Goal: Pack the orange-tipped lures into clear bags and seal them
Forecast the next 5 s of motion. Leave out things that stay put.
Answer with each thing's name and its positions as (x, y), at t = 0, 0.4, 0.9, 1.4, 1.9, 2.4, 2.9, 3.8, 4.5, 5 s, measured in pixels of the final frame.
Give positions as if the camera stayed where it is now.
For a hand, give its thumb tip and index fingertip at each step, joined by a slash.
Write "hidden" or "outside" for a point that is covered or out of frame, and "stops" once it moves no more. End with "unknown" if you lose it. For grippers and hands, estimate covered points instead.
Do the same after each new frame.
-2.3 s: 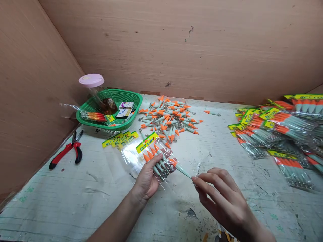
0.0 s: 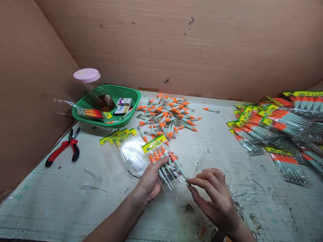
clear lure bag with yellow header: (163, 163) (162, 162) (162, 161) (161, 161) (160, 161) (161, 163) (161, 162) (162, 162) (170, 166) (184, 176)
orange-tipped lure: (179, 167) (178, 165) (178, 165) (176, 164) (174, 162) (174, 162) (175, 164) (174, 162) (181, 165) (193, 177)
left hand: (169, 157)/(171, 155) (169, 158)/(169, 156) (168, 156)/(167, 151) (168, 157)/(170, 154) (168, 157)/(172, 155) (167, 157)/(171, 155) (171, 158)/(172, 156) (173, 160)/(173, 158) (182, 168)/(179, 164) (191, 202)/(189, 171)
right hand: (194, 183)/(190, 183) (194, 183)/(190, 182) (193, 183)/(188, 184) (192, 187)/(188, 183) (189, 180)/(188, 179) (187, 177)/(187, 177) (190, 180)/(188, 182) (191, 184)/(187, 177) (194, 187)/(196, 183) (206, 200)/(205, 208)

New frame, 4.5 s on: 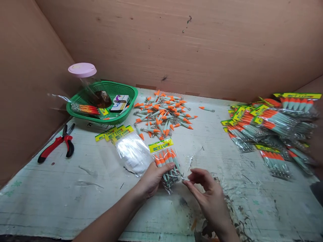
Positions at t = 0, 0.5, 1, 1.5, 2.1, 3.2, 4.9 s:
clear lure bag with yellow header: (166, 162) (179, 171) (179, 170) (183, 168) (185, 164) (184, 167) (184, 183)
orange-tipped lure: (176, 161) (187, 172) (186, 170) (191, 172) (193, 168) (192, 171) (192, 189)
left hand: (177, 163)/(174, 160) (184, 196)/(184, 166) (180, 188)/(186, 171) (174, 185)/(176, 170) (171, 181)/(171, 176) (166, 189)/(169, 179) (183, 190)/(175, 187)
right hand: (187, 181)/(190, 177) (198, 193)/(197, 201) (196, 192)/(191, 197) (191, 190)/(188, 193) (187, 181)/(187, 186) (259, 189)/(258, 189) (197, 195)/(197, 200)

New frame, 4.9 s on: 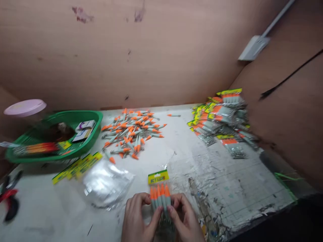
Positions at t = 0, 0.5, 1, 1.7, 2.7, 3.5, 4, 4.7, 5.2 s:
clear lure bag with yellow header: (160, 195) (217, 146) (230, 146) stops
clear lure bag with yellow header: (72, 192) (72, 192) (72, 192) (59, 195) (32, 212) (107, 175) (107, 175) (124, 164) (124, 167)
orange-tipped lure: hidden hidden hidden hidden (119, 159) (139, 182) (148, 183) (132, 173) (124, 170)
right hand: (172, 202)/(175, 207) (229, 147)/(225, 142) (222, 146)/(221, 142) (148, 160)/(146, 160) (122, 163)/(119, 167) (143, 197)/(136, 193) (159, 205)/(148, 201) (148, 186)/(137, 181) (143, 185)/(131, 174)

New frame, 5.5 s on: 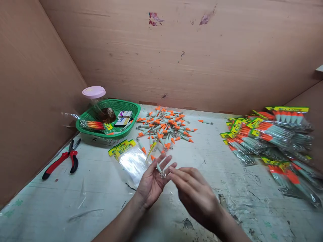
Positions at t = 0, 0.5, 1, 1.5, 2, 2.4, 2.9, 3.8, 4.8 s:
clear lure bag with yellow header: (159, 163) (133, 155) (135, 154) (135, 155) (135, 155) (135, 156) (140, 155) (153, 159) (134, 153)
orange-tipped lure: (157, 165) (131, 151) (134, 153) (134, 154) (135, 154) (134, 155) (138, 155) (151, 160) (132, 154)
orange-tipped lure: hidden (161, 150) (161, 150) (170, 159) (169, 162) (180, 172) (184, 177) (153, 157) (135, 151)
left hand: (157, 159)/(163, 153) (125, 148)/(134, 138) (131, 148)/(138, 140) (135, 150)/(139, 141) (134, 149)/(139, 141) (134, 149)/(138, 140) (137, 150)/(141, 142) (153, 156)/(159, 149) (133, 148)/(136, 140)
right hand: (182, 184)/(171, 175) (166, 143)/(168, 145) (167, 151)/(164, 154) (183, 173)/(178, 175) (182, 175)/(175, 176) (194, 196)/(187, 189) (210, 197)/(200, 187) (166, 176)/(156, 172) (195, 166)/(195, 169)

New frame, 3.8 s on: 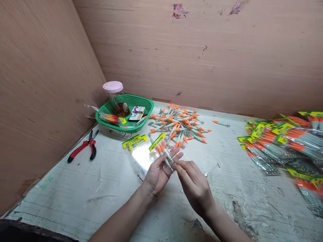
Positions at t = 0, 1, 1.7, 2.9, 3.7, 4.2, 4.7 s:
clear lure bag with yellow header: (166, 156) (147, 149) (157, 154) (157, 154) (158, 154) (160, 154) (163, 157)
orange-tipped lure: (163, 157) (145, 149) (155, 155) (153, 155) (154, 155) (156, 157) (159, 159)
orange-tipped lure: (167, 154) (147, 147) (158, 153) (156, 152) (157, 153) (159, 154) (162, 156)
orange-tipped lure: hidden (190, 158) (200, 183) (158, 149) (159, 150) (161, 151) (165, 155)
orange-tipped lure: hidden (200, 166) (200, 164) (201, 164) (195, 165) (188, 189) (183, 174)
left hand: (166, 153)/(171, 147) (146, 143)/(149, 135) (158, 147)/(159, 142) (153, 146)/(158, 140) (158, 149)/(160, 142) (161, 150)/(162, 143) (165, 152)/(165, 144)
right hand: (180, 174)/(170, 169) (209, 169)/(208, 171) (222, 212)/(213, 197) (186, 164)/(187, 165) (201, 184)/(195, 176) (205, 215)/(197, 205) unknown

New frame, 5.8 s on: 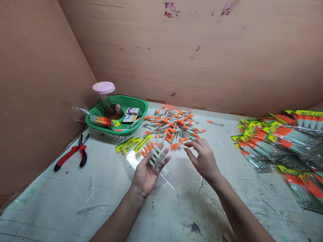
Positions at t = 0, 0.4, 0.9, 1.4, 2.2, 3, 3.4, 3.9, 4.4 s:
clear lure bag with yellow header: (153, 157) (153, 156) (155, 157) (156, 158) (162, 160) (169, 166) (172, 168) (175, 170) (176, 173)
orange-tipped lure: (148, 159) (148, 159) (149, 159) (151, 160) (156, 163) (162, 166) (165, 169) (167, 171) (170, 176)
orange-tipped lure: (151, 156) (151, 155) (153, 157) (154, 158) (160, 161) (166, 166) (169, 168) (172, 171) (174, 176)
orange-tipped lure: (154, 153) (154, 152) (156, 154) (157, 155) (163, 158) (170, 164) (173, 167) (176, 170) (179, 174)
orange-tipped lure: (157, 149) (157, 149) (159, 150) (159, 151) (166, 155) (174, 163) (177, 166) (180, 169) (183, 173)
orange-tipped lure: hidden hidden (203, 163) (213, 169) (197, 202) (185, 174) (186, 173) (187, 174) (188, 175)
left hand: (154, 152)/(155, 145) (153, 151)/(155, 144) (154, 153)/(155, 145) (156, 154)/(156, 145) (164, 158)/(163, 150) (172, 164)/(174, 156) (175, 166)/(177, 158) (178, 170)/(181, 161) (181, 173)/(184, 169)
right hand: (187, 149)/(184, 149) (175, 129)/(174, 132) (203, 150)/(205, 157) (213, 163)/(214, 164) outside/(212, 228) (201, 200)/(194, 194) (202, 203)/(191, 197) (201, 198)/(197, 196) (196, 195)/(192, 194)

